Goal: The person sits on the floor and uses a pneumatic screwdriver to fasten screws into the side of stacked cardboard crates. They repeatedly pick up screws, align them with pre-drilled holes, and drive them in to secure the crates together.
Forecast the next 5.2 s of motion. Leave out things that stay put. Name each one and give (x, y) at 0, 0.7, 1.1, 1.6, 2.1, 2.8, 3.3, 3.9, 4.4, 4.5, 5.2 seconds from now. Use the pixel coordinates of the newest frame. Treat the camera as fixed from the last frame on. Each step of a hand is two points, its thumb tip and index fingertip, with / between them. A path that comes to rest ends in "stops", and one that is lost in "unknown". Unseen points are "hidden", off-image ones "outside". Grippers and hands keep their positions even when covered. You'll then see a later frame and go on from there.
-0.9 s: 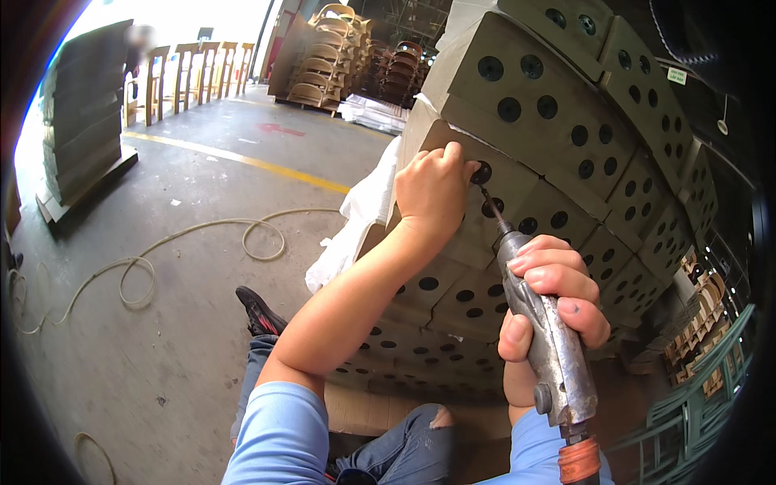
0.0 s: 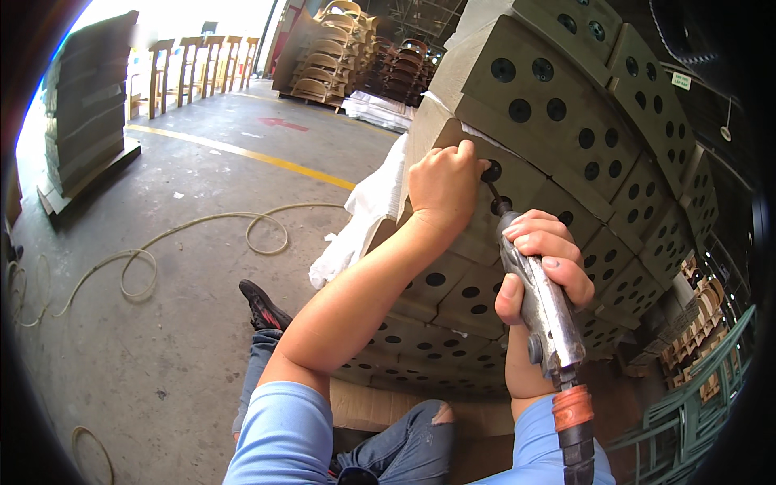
grey pneumatic screwdriver: (543, 309) (567, 359) (493, 406) (457, 425) (454, 421) (449, 420) (476, 407) (578, 415) (589, 414) (597, 402) (584, 365)
small dark screw: hidden hidden hidden hidden hidden hidden hidden (463, 338) (502, 320) (554, 303) (577, 266)
left hand: (484, 167)/(463, 167) (306, 348)/(309, 357) (520, 460)/(491, 478) (550, 449)/(525, 454) (426, 371)/(426, 383) (326, 418)/(329, 416) (355, 400)/(357, 408) (452, 318)/(463, 331) (498, 295)/(501, 317) (519, 283)/(527, 299) (511, 288)/(518, 285)
right hand: (501, 273)/(556, 265) (579, 377)/(600, 345) (520, 397)/(514, 382) (472, 414)/(465, 406) (457, 418)/(452, 408) (451, 414)/(450, 407) (473, 405)/(474, 393) (581, 440)/(597, 413) (575, 431)/(603, 416) (580, 417)/(611, 405) (555, 358)/(592, 359)

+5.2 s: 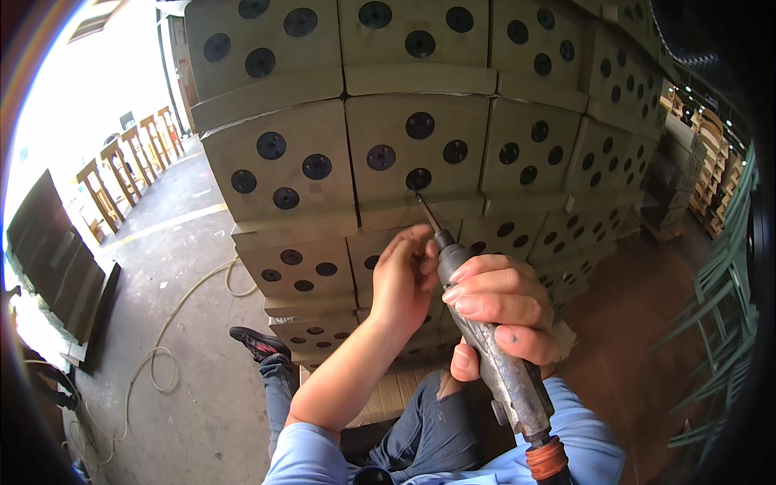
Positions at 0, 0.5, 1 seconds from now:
grey pneumatic screwdriver: (495, 346) (480, 321) (541, 394)
left hand: (415, 238)/(427, 229) (394, 301)/(404, 295) (377, 249)/(387, 234)
right hand: (445, 341)/(498, 340) (430, 304)/(473, 298) (520, 435)/(581, 395)

